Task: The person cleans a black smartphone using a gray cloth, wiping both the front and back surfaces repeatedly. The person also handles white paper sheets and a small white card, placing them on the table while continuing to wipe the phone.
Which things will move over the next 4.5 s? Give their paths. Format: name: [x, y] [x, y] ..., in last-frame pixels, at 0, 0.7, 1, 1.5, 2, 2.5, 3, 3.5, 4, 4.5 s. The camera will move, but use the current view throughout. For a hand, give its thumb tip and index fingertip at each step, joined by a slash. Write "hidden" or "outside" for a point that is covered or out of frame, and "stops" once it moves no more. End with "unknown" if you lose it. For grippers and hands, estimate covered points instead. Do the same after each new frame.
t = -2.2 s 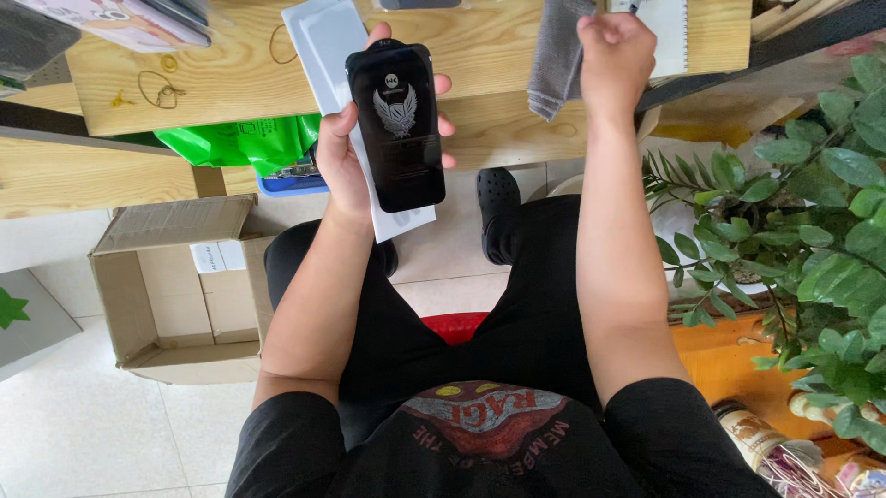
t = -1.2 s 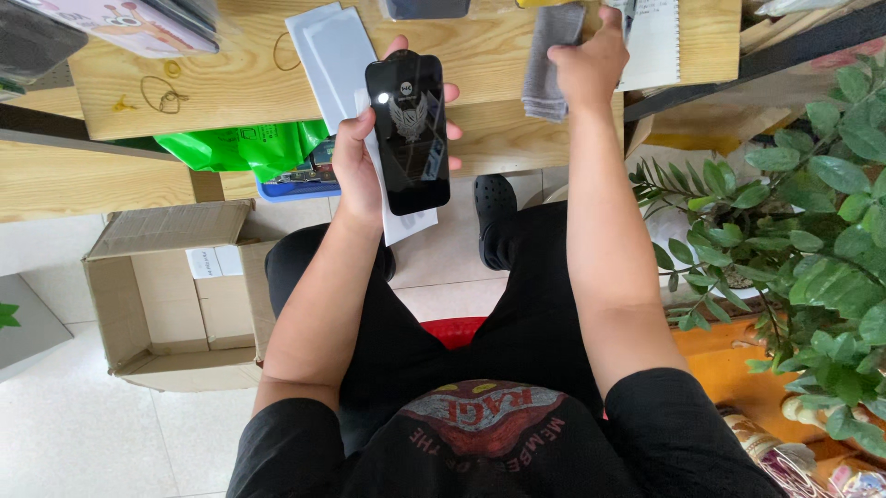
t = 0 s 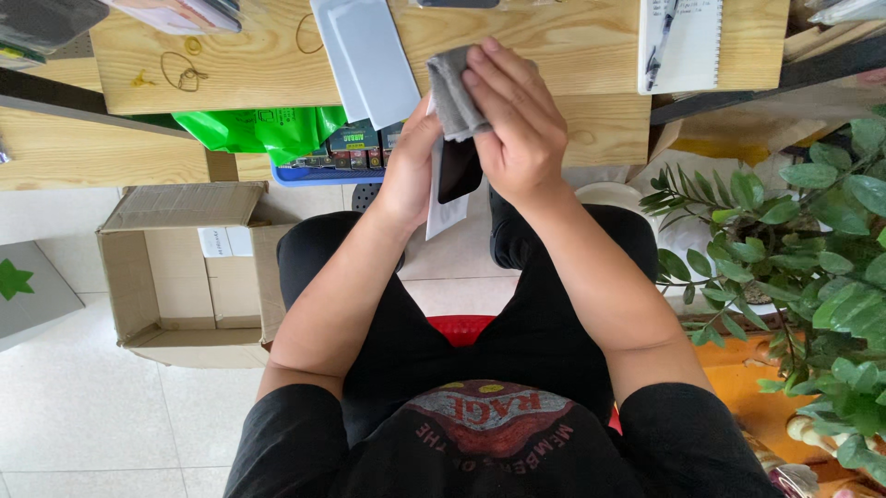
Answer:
black glass phone screen protector: [460, 136] [396, 80] [370, 78] [417, 98] [456, 125] [377, 83] [365, 97] [392, 102] [409, 105] [420, 111]
gray cloth: [458, 91] [419, 158] [407, 184] [534, 73] [457, 103] [405, 179] [515, 151] [522, 109] [525, 104] [526, 99]
white paper sleeve with logo: [439, 183] [367, 142] [340, 131] [391, 159] [425, 189] [348, 131] [349, 161] [370, 174] [378, 171] [385, 172]
left hand: [454, 104]/[476, 75] [363, 93]/[416, 37] [325, 69]/[377, 13] [377, 81]/[419, 33] [423, 101]/[461, 78] [335, 66]/[393, 23] [296, 68]/[389, 27] [334, 79]/[413, 31] [355, 88]/[422, 39] [369, 98]/[401, 26]
right hand: [478, 97]/[473, 70] [413, 170]/[390, 162] [406, 193]/[385, 190] [517, 81]/[523, 61] [465, 106]/[442, 96] [411, 188]/[386, 185] [506, 144]/[494, 131] [529, 89]/[526, 83] [528, 80]/[529, 79] [531, 75]/[532, 78]

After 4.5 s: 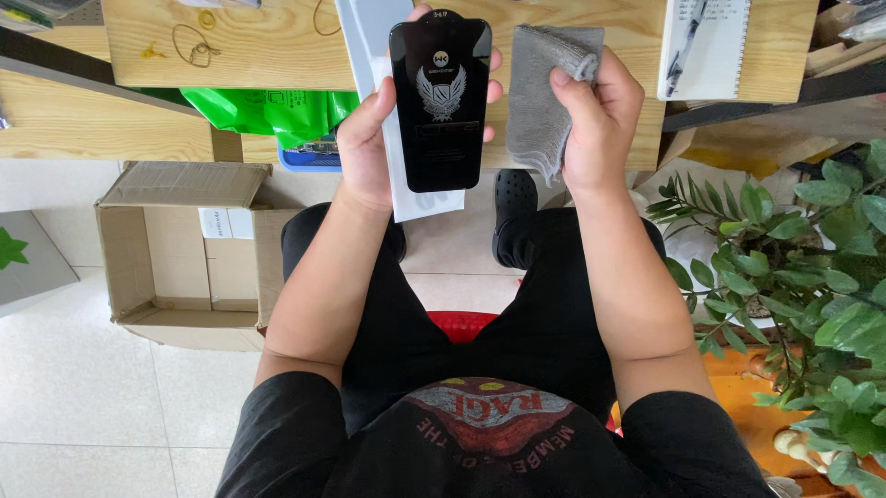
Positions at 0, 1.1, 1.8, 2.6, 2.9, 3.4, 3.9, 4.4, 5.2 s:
black glass phone screen protector: [442, 102] [461, 107] [382, 63] [440, 107] [445, 105] [441, 92] [468, 90] [525, 81] [448, 137]
gray cloth: [550, 97] [467, 116] [428, 180] [545, 94] [572, 75] [570, 55] [585, 52] stops
white paper sleeve with logo: [401, 163] [435, 185] [357, 124] [401, 169] [404, 168] [408, 164] [437, 121] [412, 104] [392, 91]
left hand: [392, 85]/[428, 13] [413, 68]/[465, 32] [330, 37]/[389, 5] [386, 85]/[415, 17] [398, 88]/[425, 17] [399, 75]/[425, 8] [456, 93]/[431, 3] [376, 45]/outside [361, 74]/[423, 5]
right hand: [557, 73]/[557, 76] [475, 127]/[440, 111] [442, 173]/[418, 177] [545, 70]/[551, 87] [581, 36]/[598, 59] [568, 36]/[635, 8] [439, 136]/[503, 32] [585, 102]/[493, 53] [506, 128]/[416, 103]

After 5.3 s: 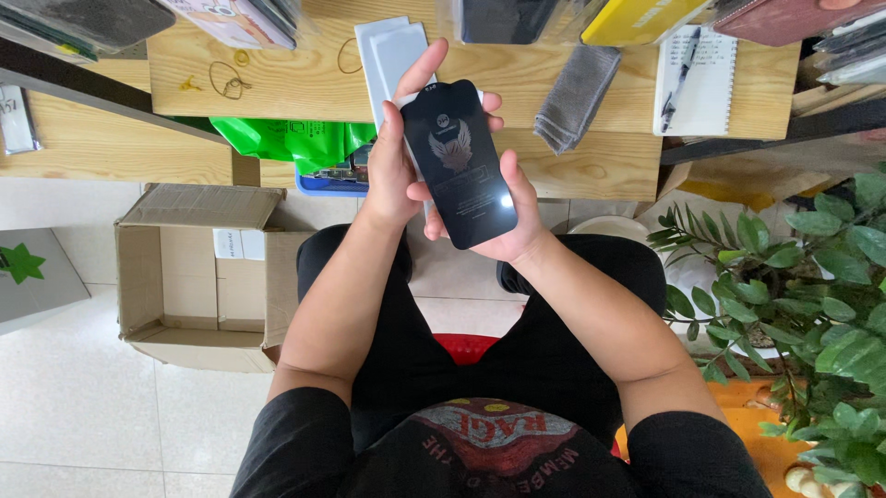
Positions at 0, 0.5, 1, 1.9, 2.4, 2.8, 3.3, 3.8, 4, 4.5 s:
black glass phone screen protector: [458, 163] [413, 132] [431, 148] [451, 150] [459, 159] [409, 123] [427, 137] [459, 152] [420, 133] [420, 140]
gray cloth: [576, 98] [576, 98] [572, 105] [491, 157] [504, 153] [450, 191] [507, 140] [515, 141] [482, 162] [503, 160]
white paper sleeve with logo: [408, 118] [445, 207] [451, 221] [438, 222] [457, 237] [448, 225] [438, 211] [440, 208] [440, 207] [422, 219]
left hand: [388, 112]/[440, 48] [336, 79]/[391, 27] [373, 85]/[438, 63] [413, 92]/[464, 69] [417, 104]/[476, 83] [347, 73]/[402, 45] [371, 84]/[421, 56] [430, 124]/[463, 77] [368, 95]/[415, 60] [358, 73]/[421, 60]
right hand: [512, 158]/[430, 135] [563, 89]/[571, 99] [570, 101]/[570, 82] [508, 141]/[504, 132] [460, 165]/[445, 160] [425, 208]/[414, 208] [493, 133]/[502, 113] [499, 133]/[497, 119] [473, 153]/[466, 143] [471, 148]/[480, 137]

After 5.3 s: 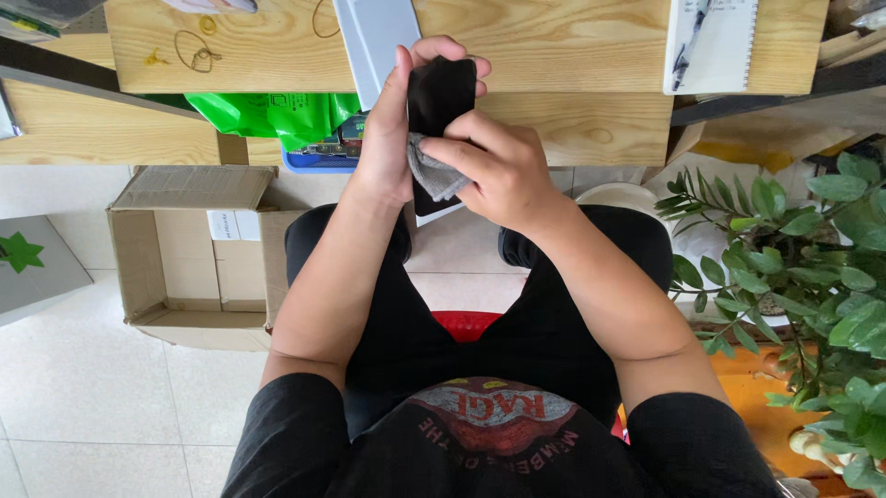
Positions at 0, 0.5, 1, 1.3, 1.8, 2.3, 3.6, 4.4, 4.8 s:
black glass phone screen protector: [440, 127] [397, 111] [383, 125] [401, 134] [442, 137] [466, 152] [438, 140] [421, 135] [431, 145]
gray cloth: [438, 166] [407, 211] [491, 169] [513, 141] [479, 139] [505, 107] [602, 58] [593, 46] [593, 46]
white paper sleeve with logo: [438, 214] [437, 203] [437, 192] [453, 191] [439, 75] hidden [476, 197] [468, 194] [479, 206]
left hand: [402, 50]/[456, 56] [330, 28]/[394, 31] [300, 34]/[369, 41] [332, 38]/[402, 52] [394, 73]/[465, 40] [436, 101]/[475, 44] [375, 57]/[456, 33] [350, 47]/[429, 21] [360, 52]/[457, 27]
right hand: [456, 143]/[427, 140] [427, 182]/[399, 193] [473, 164]/[474, 144] [500, 122]/[507, 102] [482, 124]/[483, 108] [523, 91]/[513, 77] [605, 22]/[607, 8] [527, 67]/[523, 74] [545, 61]/[562, 119]

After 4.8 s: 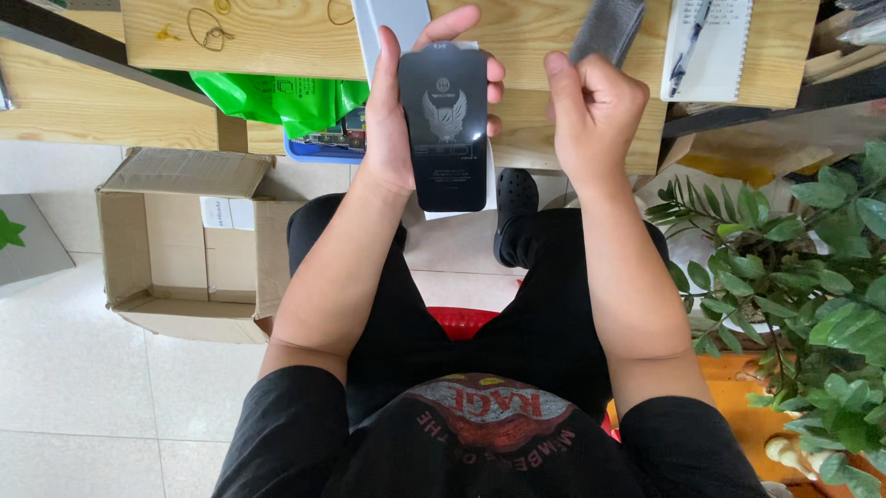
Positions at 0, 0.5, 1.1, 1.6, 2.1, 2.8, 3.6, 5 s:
black glass phone screen protector: [446, 129] [438, 112] [415, 89] [421, 92] [410, 89] [449, 75] [575, 41] [558, 40]
white paper sleeve with logo: [489, 191] [482, 176] [448, 172] [438, 180] [460, 155] [418, 81] [445, 95] [479, 135]
left hand: [386, 32]/[478, 17] [374, 19]/[448, 20] [357, 9]/[434, 24] [357, 9]/[453, 19] [334, 3]/[423, 2] [375, 33]/outside [440, 46]/[438, 76] [488, 108]/[490, 91]
right hand: [559, 54]/[571, 112] [531, 56]/[549, 96] [449, 163]/[478, 125] [452, 167]/[479, 143] [464, 172]/[491, 140] [441, 135]/[479, 47] [606, 87]/[534, 45] [586, 64]/outside

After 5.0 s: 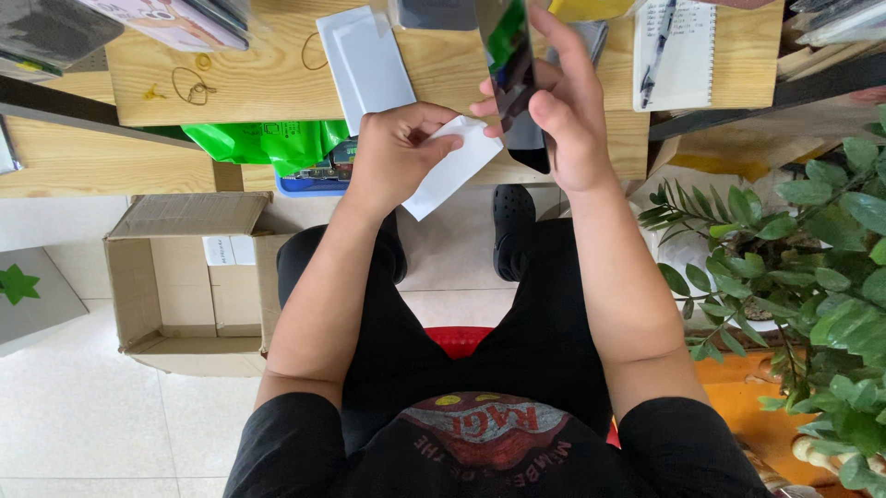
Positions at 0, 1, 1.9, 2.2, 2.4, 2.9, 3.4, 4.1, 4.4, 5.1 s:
black glass phone screen protector: [511, 76] [504, 88] [509, 88] [504, 88] [504, 88] [518, 83] [538, 73] [544, 77] [557, 78] [532, 85]
white paper sleeve with logo: [451, 166] [460, 157] [463, 152] [464, 152] [465, 150] [472, 147] [450, 154] [450, 162] [461, 176] [474, 194]
left hand: [458, 139]/[458, 123] [464, 146]/[465, 127] [457, 145]/[460, 129] [458, 146]/[464, 131] [460, 147]/[466, 133] [459, 152]/[455, 145] [446, 149]/[449, 147] [447, 116]/[451, 134] [472, 146]/[472, 151] [487, 166]/[484, 168]
right hand: [537, 98]/[531, 13] [509, 95]/[524, 18] [513, 94]/[536, 16] [504, 99]/[532, 19] [503, 97]/[536, 16] [515, 90]/[555, 10] [559, 98]/[555, 16] [568, 96]/[541, 28] [598, 87]/[531, 40] [572, 103]/[515, 57]

